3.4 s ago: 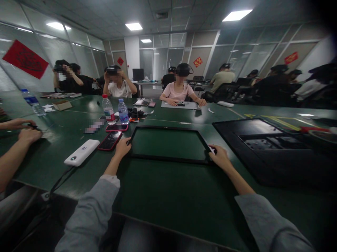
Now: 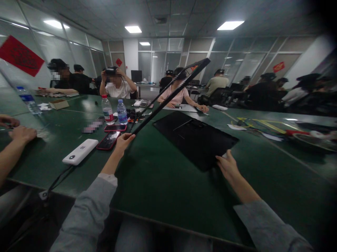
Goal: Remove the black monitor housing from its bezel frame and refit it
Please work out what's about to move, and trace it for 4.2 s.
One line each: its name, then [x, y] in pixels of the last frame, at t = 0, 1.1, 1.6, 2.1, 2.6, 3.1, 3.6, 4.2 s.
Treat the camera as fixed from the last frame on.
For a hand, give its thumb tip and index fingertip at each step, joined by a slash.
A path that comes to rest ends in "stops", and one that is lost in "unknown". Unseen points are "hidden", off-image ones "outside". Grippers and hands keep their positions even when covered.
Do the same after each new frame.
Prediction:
black monitor bezel frame: [167, 98] [168, 132] [167, 131] [166, 135] stops
black monitor housing: [195, 139] [166, 136] stops
left hand: [135, 135]/[132, 136] [141, 150]/[136, 146] [142, 151]/[137, 148] [130, 137]/[129, 133] [129, 139]/[128, 137] [133, 136]/[128, 128] [146, 145]/[148, 140] [135, 139]/[132, 132]
right hand: [214, 154]/[228, 146] [205, 143]/[205, 139] [205, 143]/[205, 137] [203, 143]/[202, 139] [203, 144]/[203, 140] [208, 143]/[212, 136] [190, 147]/[187, 141] [199, 143]/[196, 138]

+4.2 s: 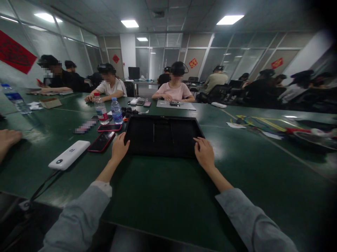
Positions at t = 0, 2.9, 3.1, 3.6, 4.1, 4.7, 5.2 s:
black monitor bezel frame: [164, 136] [226, 137] [205, 124] [167, 134] [163, 142] stops
black monitor housing: [164, 137] [268, 152] stops
left hand: [128, 140]/[126, 132] [122, 139]/[123, 137] [123, 137]/[121, 133] [120, 138]/[119, 134] [123, 143]/[121, 141] [122, 144]/[122, 139] [131, 144]/[130, 139]
right hand: [196, 144]/[194, 139] [235, 148]/[249, 136] [227, 144]/[246, 135] [206, 148]/[214, 141] [203, 151]/[201, 145] stops

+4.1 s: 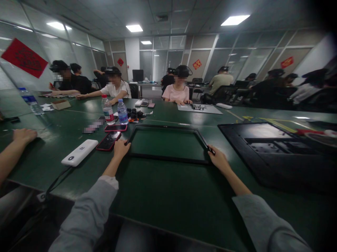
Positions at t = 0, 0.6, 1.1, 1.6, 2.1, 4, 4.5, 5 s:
black monitor bezel frame: [168, 142] [168, 144] [167, 142] [166, 141] [166, 140] [168, 134] [172, 123] [178, 114]
black monitor housing: [276, 153] [276, 153] [276, 153] [276, 153] [276, 153] hidden hidden [175, 138]
left hand: [129, 143]/[127, 140] [128, 143]/[128, 138] [137, 143]/[136, 139] [143, 154]/[141, 144] [143, 153]/[139, 150] [142, 149]/[138, 147] [140, 143]/[136, 142] [139, 141]/[134, 139]

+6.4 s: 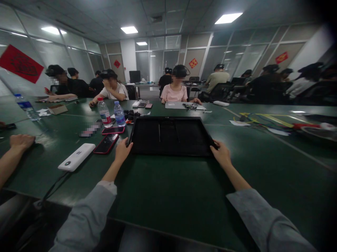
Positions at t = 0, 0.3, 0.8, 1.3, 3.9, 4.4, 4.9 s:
black monitor bezel frame: [170, 136] [168, 137] [163, 137] [163, 136] hidden [223, 135] [177, 131]
black monitor housing: [170, 137] [168, 137] [163, 137] [163, 137] hidden [270, 144] [270, 144]
right hand: [212, 146]/[213, 140] [209, 147]/[209, 141] [198, 145]/[203, 136] [200, 145]/[202, 138] unknown

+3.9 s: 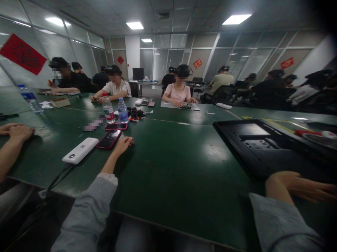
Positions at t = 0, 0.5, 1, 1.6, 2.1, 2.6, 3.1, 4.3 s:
black monitor bezel frame: hidden [226, 136] [181, 130] [168, 137] [169, 139] stops
left hand: [132, 138]/[133, 139] [132, 138]/[133, 139] [134, 138]/[130, 131] [130, 140]/[129, 139] [131, 142]/[130, 141] [132, 136]/[128, 142] [126, 140]/[125, 143] [135, 137]/[125, 145]

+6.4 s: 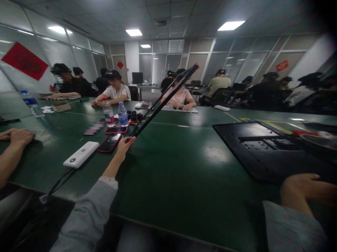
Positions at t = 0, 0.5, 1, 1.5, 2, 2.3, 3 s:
black monitor bezel frame: [162, 102] [160, 99] [161, 98] [169, 114] [178, 131] [177, 140] [175, 140]
black monitor housing: hidden hidden [198, 139] [176, 141] stops
left hand: [135, 138]/[134, 139] [134, 137]/[133, 138] [134, 137]/[132, 138] [139, 140]/[134, 138] [148, 150]/[144, 145] [149, 152]/[146, 148] [136, 142]/[134, 137]

